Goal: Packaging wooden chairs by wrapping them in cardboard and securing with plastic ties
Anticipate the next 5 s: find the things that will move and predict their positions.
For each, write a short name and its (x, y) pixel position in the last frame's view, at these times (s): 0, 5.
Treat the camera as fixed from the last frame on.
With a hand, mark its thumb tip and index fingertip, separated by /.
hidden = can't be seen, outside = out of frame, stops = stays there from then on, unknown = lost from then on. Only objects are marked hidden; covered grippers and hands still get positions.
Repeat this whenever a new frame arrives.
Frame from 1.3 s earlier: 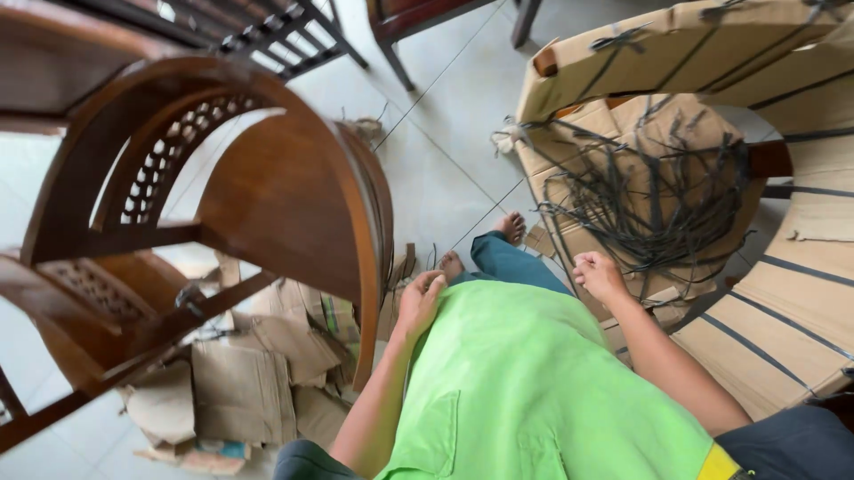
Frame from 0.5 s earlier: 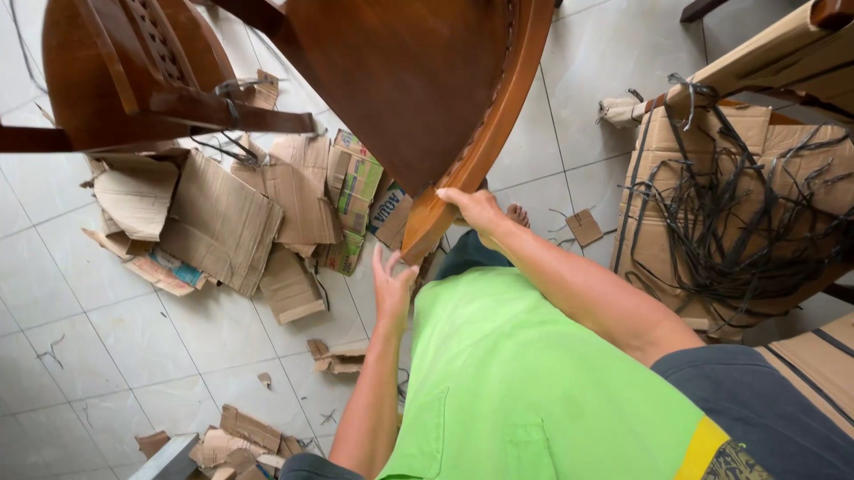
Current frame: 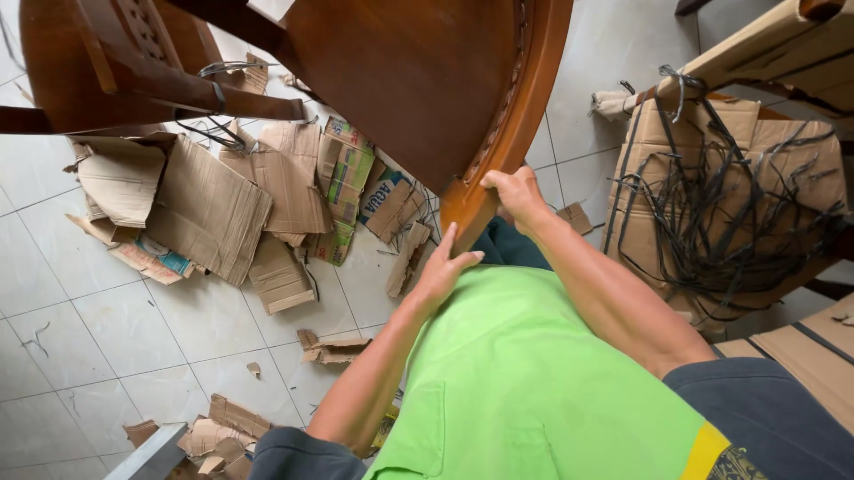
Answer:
carved wooden armchair with rounded seat: (407, 73) (349, 126)
left hand: (489, 254)/(459, 220) (246, 195)/(251, 196)

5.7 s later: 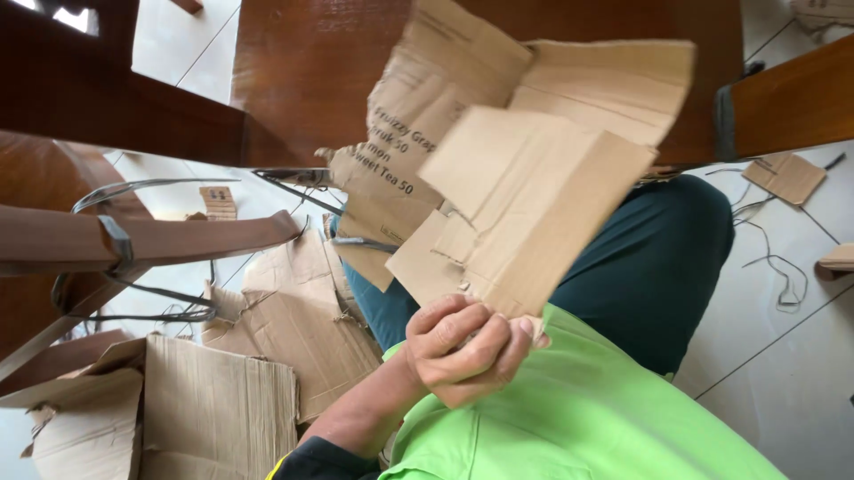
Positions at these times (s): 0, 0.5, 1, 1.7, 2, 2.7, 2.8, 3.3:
large torn printed cardboard sheet: (500, 160) (498, 152) (495, 108) (531, 109) (655, 75) (590, 146) (619, 168) outside
long looped grey plastic strapping: (350, 240) (345, 226) (329, 209) (342, 213) (248, 189) (360, 151) (376, 155) (386, 144)
left hand: (541, 327)/(530, 326) (533, 382)/(507, 314) (355, 203)/(289, 203) (358, 214)/(335, 203) (310, 223)/(272, 203) (460, 176)/(440, 162) (484, 186)/(462, 152) (488, 105)/(486, 105)

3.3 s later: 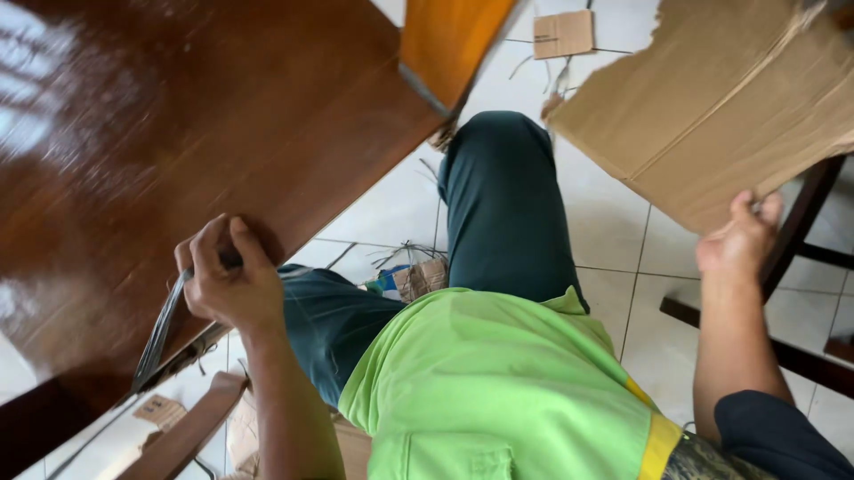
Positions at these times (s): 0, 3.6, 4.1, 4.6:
long looped grey plastic strapping: (163, 327) (351, 340) (296, 385) (230, 428)
left hand: (229, 219)/(228, 220) (374, 408)/(358, 400) (205, 378)/(181, 382) (252, 392)/(256, 382)

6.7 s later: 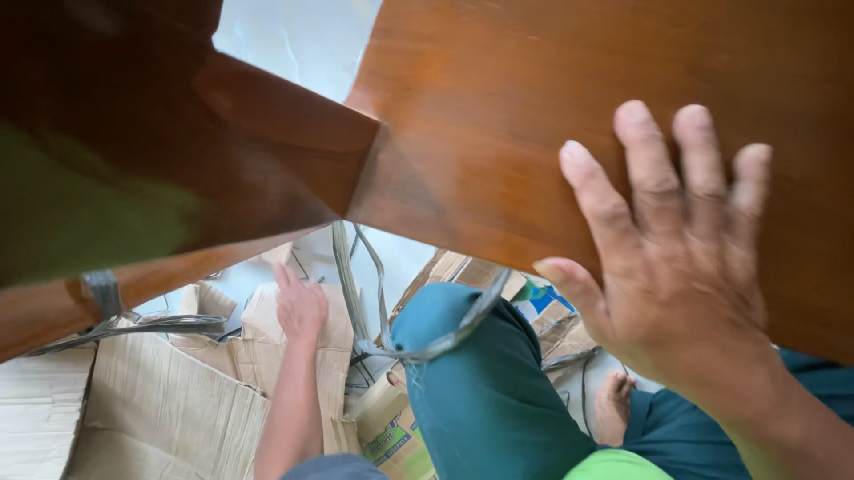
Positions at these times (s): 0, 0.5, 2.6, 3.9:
narrow folded cardboard piece: (454, 273) (454, 273) outside outside
left hand: (312, 280)/(286, 268) (321, 389)/(299, 354) outside unknown
right hand: (536, 266)/(577, 153) (565, 284)/(602, 171) outside unknown

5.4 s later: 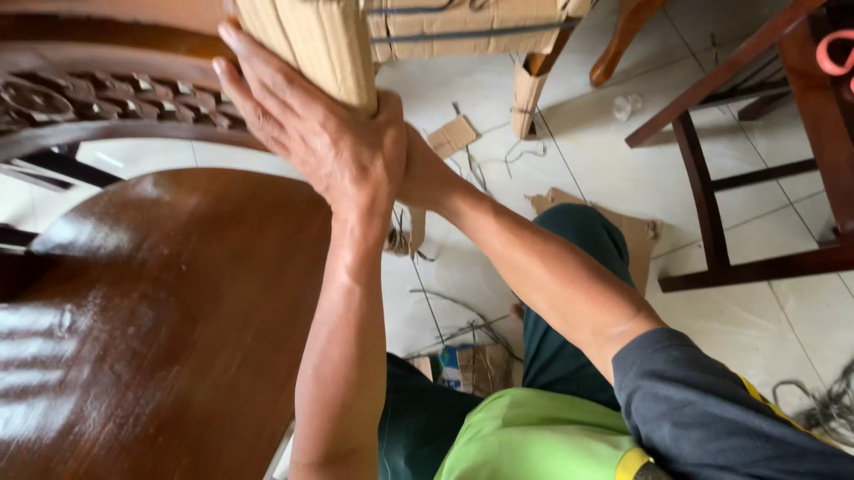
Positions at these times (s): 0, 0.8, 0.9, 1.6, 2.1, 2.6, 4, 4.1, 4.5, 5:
narrow folded cardboard piece: (327, 60) (371, 25) (361, 52) outside (336, 28) (328, 45) (332, 52) stops
thin dark plastic tie: hidden outside outside (473, 18) outside (184, 56) (331, 118) (340, 110) (350, 121) (354, 107)
left hand: (370, 99)/(230, 37) (380, 91)/(262, 39) (375, 117)/(286, 71) (368, 76)/(266, 42) (373, 64)/(277, 68) (222, 41)/(207, 34) (364, 165)/(386, 131) (374, 155)/(395, 121) (375, 149)/(415, 141) (422, 150)/(425, 121)
right hand: (362, 128)/(345, 112) outside outside/(508, 2) (469, 139)/(478, 147) (320, 11)/(331, 20) outside (366, 91)/(379, 55) (401, 72)/(397, 47) (453, 161)/(444, 152) (379, 120)/(390, 137)

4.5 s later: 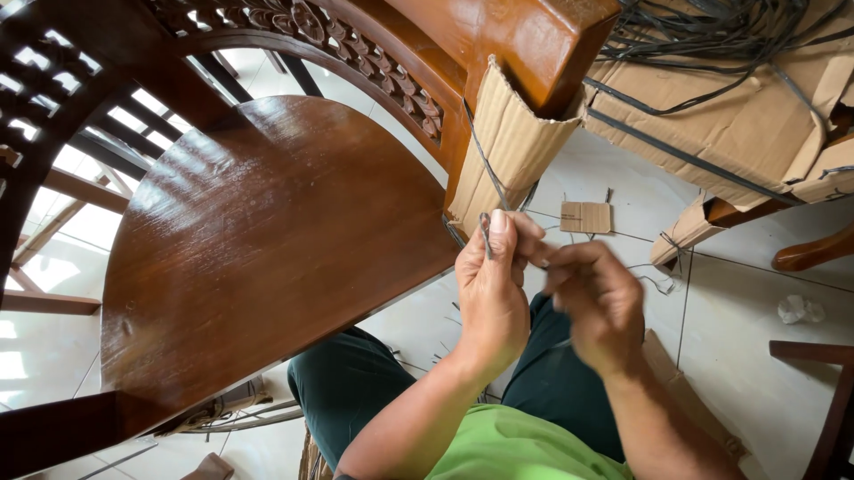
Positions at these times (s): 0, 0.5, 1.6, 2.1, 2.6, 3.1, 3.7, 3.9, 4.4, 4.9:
thin dark plastic tie: (494, 180) (503, 176) (489, 194) (497, 202) (515, 157) (532, 174) (527, 169) (514, 172) (511, 171) (517, 177)
left hand: (496, 216)/(534, 230) (533, 244)/(553, 223) (502, 209)/(513, 204) (518, 221)/(520, 203) (453, 171)/(457, 180) (572, 215)/(570, 223) (514, 212)/(507, 201) (535, 217)/(529, 207) (504, 201)/(501, 192) (517, 218)/(489, 187)
right hand: (556, 266)/(553, 254) (514, 201)/(514, 217) (536, 218)/(509, 198) (543, 203)/(543, 210) (612, 112)/(608, 129) (561, 202)/(556, 213) (559, 197)/(535, 193) (544, 217)/(520, 181) (558, 196)/(526, 175) (527, 207)/(527, 186)

